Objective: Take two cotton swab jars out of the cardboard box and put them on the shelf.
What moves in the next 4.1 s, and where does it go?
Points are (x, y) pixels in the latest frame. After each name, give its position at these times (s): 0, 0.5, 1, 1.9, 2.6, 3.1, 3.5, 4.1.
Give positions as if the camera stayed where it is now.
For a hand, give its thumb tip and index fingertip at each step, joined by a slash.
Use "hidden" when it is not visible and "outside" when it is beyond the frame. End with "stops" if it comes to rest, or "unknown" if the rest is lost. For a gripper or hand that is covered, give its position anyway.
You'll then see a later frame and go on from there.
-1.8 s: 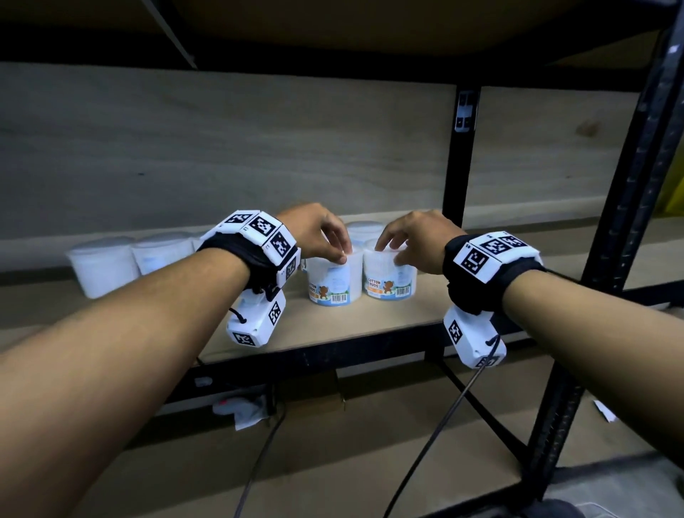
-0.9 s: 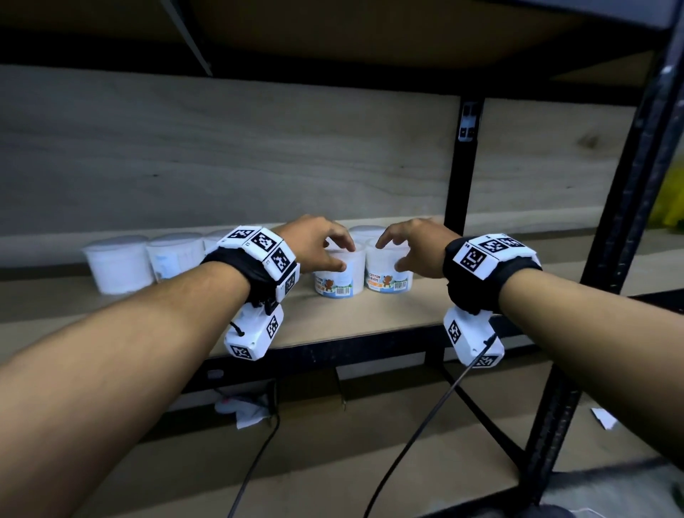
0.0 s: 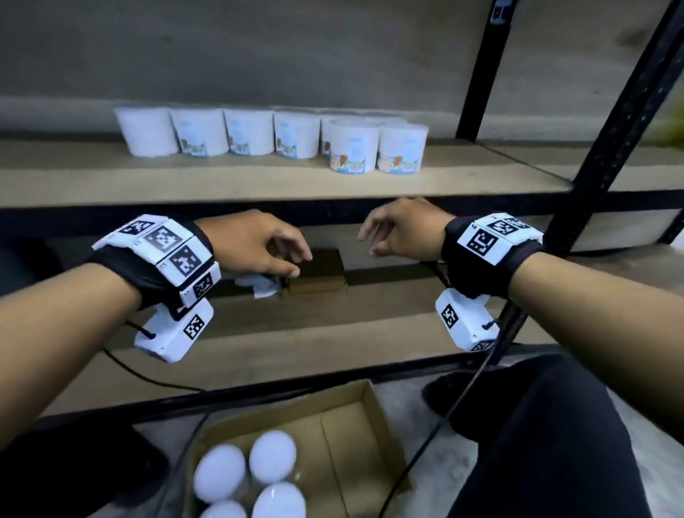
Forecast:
white cotton swab jar: (220, 473) (220, 473) (216, 468) (226, 468) (240, 442) (237, 386) (226, 308) (220, 169)
white cotton swab jar: (273, 456) (273, 456) (265, 454) (267, 453) (279, 423) (285, 371) (289, 299) (295, 163)
left hand: (298, 274)/(311, 261) (218, 398)/(228, 382) (210, 483)/(224, 437) (238, 491)/(233, 443) (248, 463)/(255, 412) (242, 402)/(262, 350) (236, 316)/(258, 268) (238, 158)/(254, 123)
right hand: (373, 255)/(362, 244) (298, 363)/(296, 360) (260, 458)/(261, 423) (260, 479)/(270, 429) (271, 438)/(282, 391) (273, 379)/(283, 332) (279, 301)/(284, 262) (274, 141)/(293, 120)

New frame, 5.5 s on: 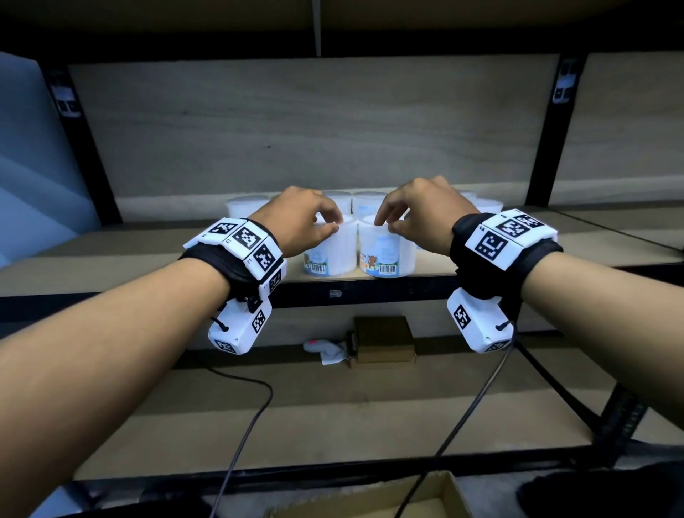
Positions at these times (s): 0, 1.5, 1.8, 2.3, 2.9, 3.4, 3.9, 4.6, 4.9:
white cotton swab jar: (330, 248) (336, 225) stops
white cotton swab jar: (386, 247) (382, 229) stops
left hand: (336, 224)/(341, 223) (340, 208)/(345, 206) (340, 208)/(345, 205) (339, 237)/(343, 210) (343, 311)/(351, 300) (326, 471)/(331, 445) outside outside outside
right hand: (399, 221)/(379, 225) (386, 213)/(377, 209) (388, 211)/(378, 206) (397, 223)/(385, 206) (407, 283)/(396, 275) (371, 461)/(367, 446) outside outside outside

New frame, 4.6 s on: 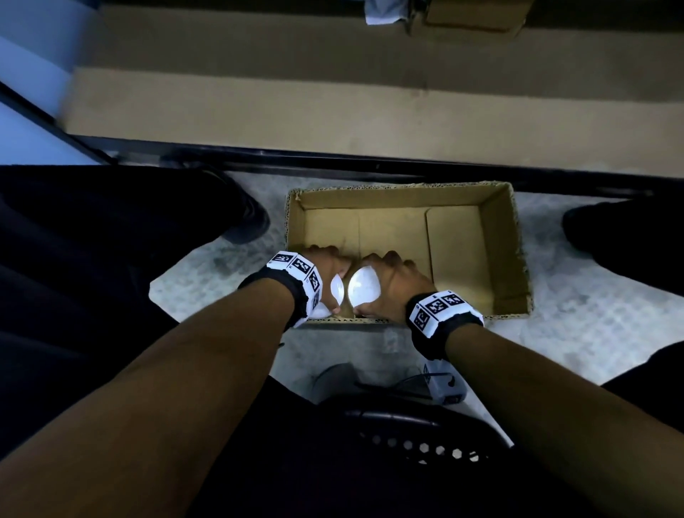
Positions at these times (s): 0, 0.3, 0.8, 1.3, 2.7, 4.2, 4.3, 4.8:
white cotton swab jar: (330, 293) (333, 286) (335, 273) (341, 269) hidden hidden hidden hidden
white cotton swab jar: (364, 287) (366, 284) (377, 271) (377, 271) hidden hidden hidden hidden
left hand: (335, 307)/(335, 283) (335, 301)/(341, 274) (316, 304)/(341, 249) (329, 299)/(347, 253) unknown
right hand: (356, 309)/(367, 267) (357, 308)/(367, 264) (376, 300)/(380, 243) (376, 297)/(380, 244) unknown

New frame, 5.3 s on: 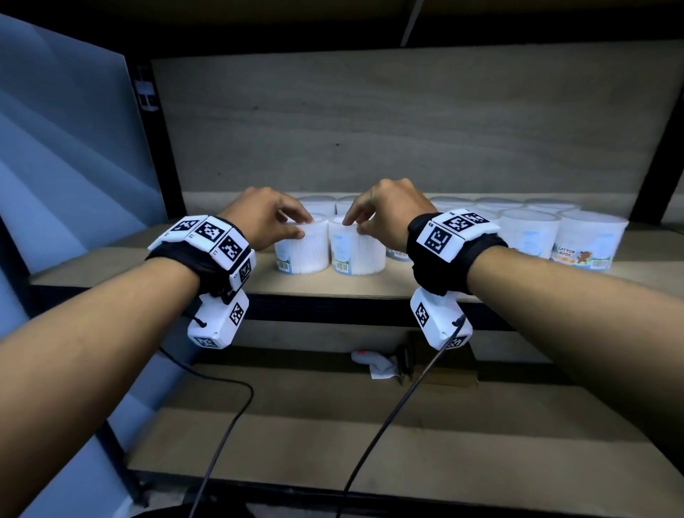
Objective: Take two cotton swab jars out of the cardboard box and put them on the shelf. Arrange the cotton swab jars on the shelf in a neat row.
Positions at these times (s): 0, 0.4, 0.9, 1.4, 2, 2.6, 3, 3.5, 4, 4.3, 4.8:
white cotton swab jar: (527, 233) (527, 233) (527, 233) (527, 233) (527, 233) (527, 233) (527, 233) (532, 240) (537, 243) (546, 248) (570, 262)
white cotton swab jar: (588, 240) (588, 240) (588, 240) (588, 240) (588, 240) (588, 240) (588, 240) (582, 245) (586, 246) (597, 251) (629, 264)
white cotton swab jar: (302, 246) (305, 239) (309, 235) (311, 223) stops
white cotton swab jar: (357, 247) (355, 239) (359, 234) (364, 219) stops
left hand: (303, 234)/(312, 221) (305, 229)/(312, 215) (309, 225)/(317, 212) (317, 230)/(321, 208) (456, 223)/(467, 204) (575, 235)/(586, 209) (570, 232)/(570, 204) (556, 225)/(550, 217) (563, 225)/(554, 219) (575, 231)/(562, 224) (606, 240)/(587, 233)
right hand: (367, 224)/(346, 221) (363, 220)/(347, 215) (371, 214)/(350, 214) (386, 220)/(373, 210) (514, 232)/(511, 221) (611, 228)/(610, 219) (598, 233)/(600, 201) (572, 220)/(570, 214) (575, 222)/(575, 219) (589, 225)/(589, 224) (618, 237)/(620, 236)

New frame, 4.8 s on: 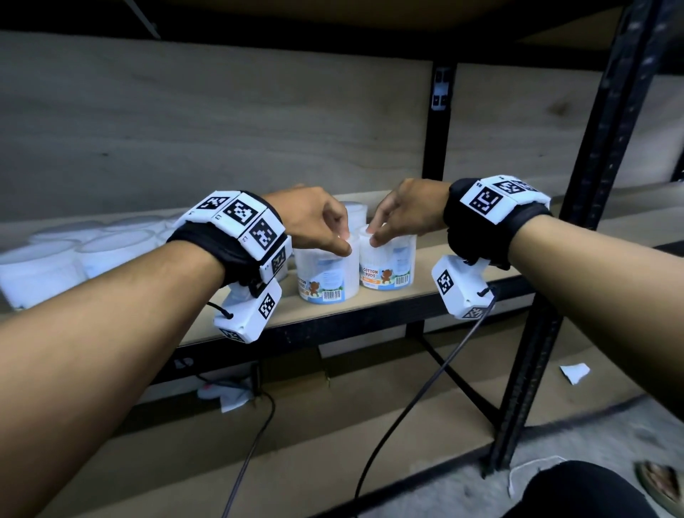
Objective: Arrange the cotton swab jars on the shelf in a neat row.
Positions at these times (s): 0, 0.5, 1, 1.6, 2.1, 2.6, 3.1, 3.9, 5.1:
white cotton swab jar: (387, 261) (392, 265) (392, 265) (392, 264) (391, 263) (390, 264) (391, 264) (392, 264) (401, 263)
left hand: (353, 247)/(343, 240) (356, 254)/(349, 245) (345, 254)/(353, 242) (367, 247)/(337, 248) (362, 241)/(335, 224) (353, 252)/(352, 245) (367, 245)/(334, 244) (369, 243)/(340, 244) (195, 252)/(209, 223)
right hand: (369, 240)/(374, 238) (374, 244)/(378, 239) (370, 246)/(385, 241) (388, 246)/(381, 238) (372, 242)/(377, 234) (374, 246)/(381, 240) (382, 246)/(379, 238) (385, 247)/(379, 239) (238, 237)/(231, 217)

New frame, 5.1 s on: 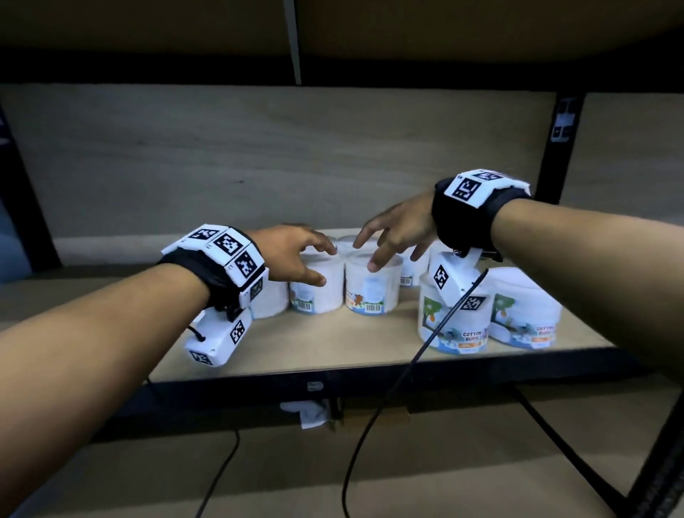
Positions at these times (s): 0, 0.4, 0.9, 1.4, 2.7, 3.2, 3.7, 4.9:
white cotton swab jar: (317, 283) (316, 283) (315, 287) (311, 306) (311, 322) stops
white cotton swab jar: (372, 283) (375, 286) (376, 289) (380, 298) (384, 306) stops
left hand: (325, 279)/(335, 251) (325, 271)/(337, 256) (326, 272)/(337, 259) (327, 288)/(339, 272) (326, 304)/(321, 287) (346, 290)/(307, 279) (328, 302)/(328, 289) (351, 294)/(325, 290)
right hand: (368, 269)/(355, 247) (375, 272)/(355, 258) (382, 274)/(358, 263) (384, 287)/(358, 271) (369, 305)/(357, 280) (394, 314)/(357, 289) (375, 302)/(362, 285) (371, 297)/(363, 289)

